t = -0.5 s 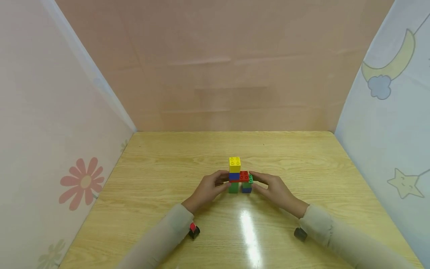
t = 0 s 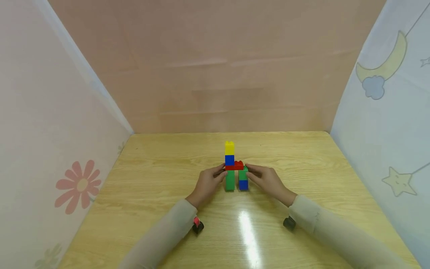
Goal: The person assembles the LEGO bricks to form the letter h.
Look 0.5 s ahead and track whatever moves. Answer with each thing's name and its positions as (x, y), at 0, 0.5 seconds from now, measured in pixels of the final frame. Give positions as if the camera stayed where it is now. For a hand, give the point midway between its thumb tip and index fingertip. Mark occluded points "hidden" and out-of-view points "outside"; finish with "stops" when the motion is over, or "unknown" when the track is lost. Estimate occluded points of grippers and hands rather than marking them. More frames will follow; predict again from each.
right hand: (250, 171) (246, 163)

